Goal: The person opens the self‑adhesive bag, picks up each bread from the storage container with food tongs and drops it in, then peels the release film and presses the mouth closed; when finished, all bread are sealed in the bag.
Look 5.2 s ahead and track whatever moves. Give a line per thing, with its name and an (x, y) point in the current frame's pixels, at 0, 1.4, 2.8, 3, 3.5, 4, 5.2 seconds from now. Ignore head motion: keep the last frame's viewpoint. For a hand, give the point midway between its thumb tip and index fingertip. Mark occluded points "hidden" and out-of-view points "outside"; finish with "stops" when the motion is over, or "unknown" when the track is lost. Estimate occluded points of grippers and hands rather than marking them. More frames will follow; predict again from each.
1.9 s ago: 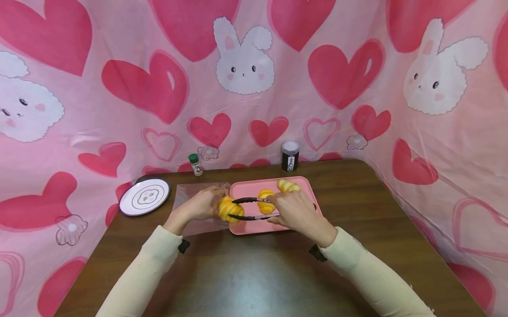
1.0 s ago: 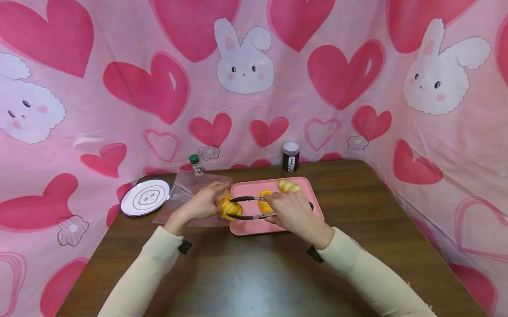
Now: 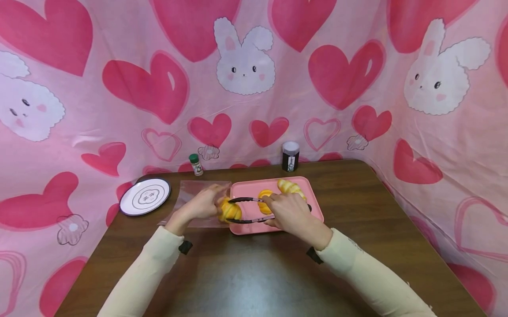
black-tipped metal food tongs: (260, 210) (261, 213) (263, 217) (262, 217) (263, 221) (261, 221) (258, 212)
clear self-adhesive plastic bag: (198, 203) (205, 208) (203, 211) (203, 211) (203, 211) (203, 210) (210, 201)
right hand: (264, 214) (267, 218) (267, 222) (265, 224) (263, 228) (261, 228) (259, 217)

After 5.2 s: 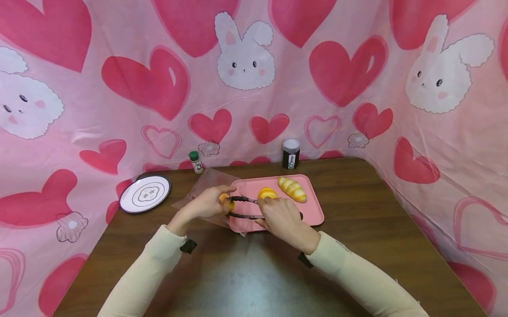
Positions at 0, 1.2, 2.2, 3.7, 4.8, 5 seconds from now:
golden croissant: (226, 203) (227, 207) (225, 203) (213, 189) (222, 207) (221, 207)
left hand: (231, 200) (229, 204) (236, 204) (241, 200) (229, 197) (226, 197)
right hand: (259, 215) (259, 219) (255, 213) (249, 206) (256, 214) (259, 212)

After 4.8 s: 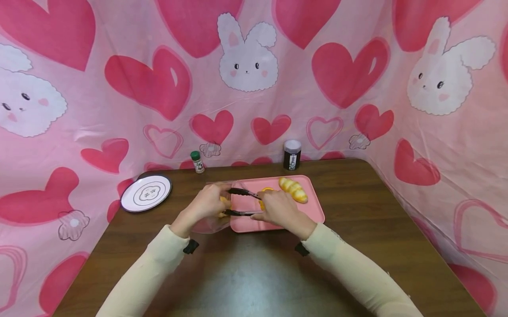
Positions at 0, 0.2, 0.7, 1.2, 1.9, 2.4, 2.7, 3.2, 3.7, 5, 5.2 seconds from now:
black-tipped metal food tongs: (256, 204) (260, 202) (267, 203) (271, 197) (291, 196) (297, 204) (297, 204) (296, 203) (291, 196) (273, 194) (272, 196)
golden croissant: (223, 206) (222, 206) (222, 205) (223, 205) (213, 206) stops
round orange bun: (265, 199) (265, 199) (265, 199) (265, 199) (265, 199) (265, 199) (265, 199) (267, 197) (255, 188) (234, 188) (234, 192)
left hand: (230, 196) (227, 196) (222, 194) (222, 194) (216, 196) stops
right hand: (256, 213) (260, 211) (268, 206) (272, 203) (294, 200) (301, 209) (300, 212) (299, 207) (296, 201) (275, 198) (275, 201)

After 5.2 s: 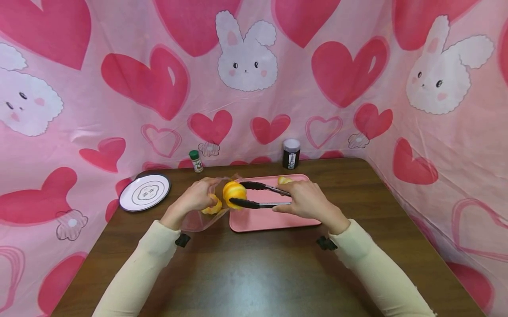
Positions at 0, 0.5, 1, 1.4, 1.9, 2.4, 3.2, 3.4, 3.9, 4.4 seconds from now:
black-tipped metal food tongs: (271, 196) (265, 198) (261, 201) (257, 204) (255, 202) (254, 203) (251, 204) (252, 204) (254, 205) (250, 201)
golden croissant: (212, 205) (212, 207) (214, 211) (212, 211) (213, 212) (216, 212) stops
round orange bun: (234, 195) (229, 197) (228, 197) (225, 201) stops
left hand: (215, 192) (218, 194) (220, 194) (218, 192) (222, 194) (224, 195) (224, 196) (222, 193) (223, 192) (229, 195)
right hand: (275, 202) (269, 203) (262, 206) (258, 208) (257, 207) (256, 210) (252, 211) (254, 212) (257, 213) (252, 209)

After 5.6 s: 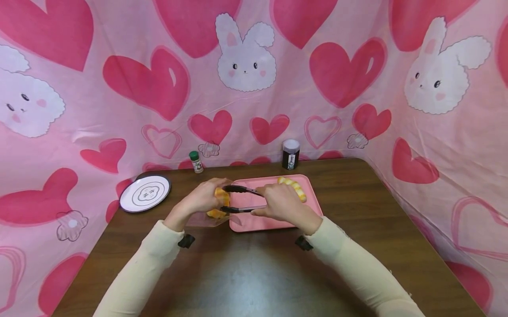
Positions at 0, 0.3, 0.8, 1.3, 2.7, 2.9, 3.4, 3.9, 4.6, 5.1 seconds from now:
black-tipped metal food tongs: (254, 201) (260, 198) (273, 191) (295, 186) (318, 200) (318, 198) (310, 199) (298, 199) (279, 200) (268, 203)
long pale striped bread: (293, 188) (293, 188) (293, 188) (293, 188) (289, 191) (288, 190) (271, 192) (253, 199) (238, 209) (231, 215)
left hand: (225, 193) (220, 192) (216, 189) (214, 188) (215, 190) stops
right hand: (254, 205) (262, 205) (275, 194) (298, 189) (325, 204) (324, 203) (314, 202) (304, 203) (285, 204) (273, 207)

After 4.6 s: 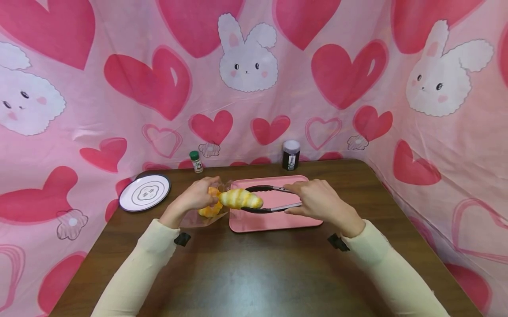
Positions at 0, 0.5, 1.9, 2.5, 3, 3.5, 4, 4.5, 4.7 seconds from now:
black-tipped metal food tongs: (279, 198) (269, 201) (257, 203) (263, 202) (268, 204) (263, 203) (258, 203) stops
long pale striped bread: (240, 199) (233, 204) (226, 205) stops
right hand: (285, 203) (274, 205) (262, 207) (267, 208) (271, 210) (268, 210) (263, 208) stops

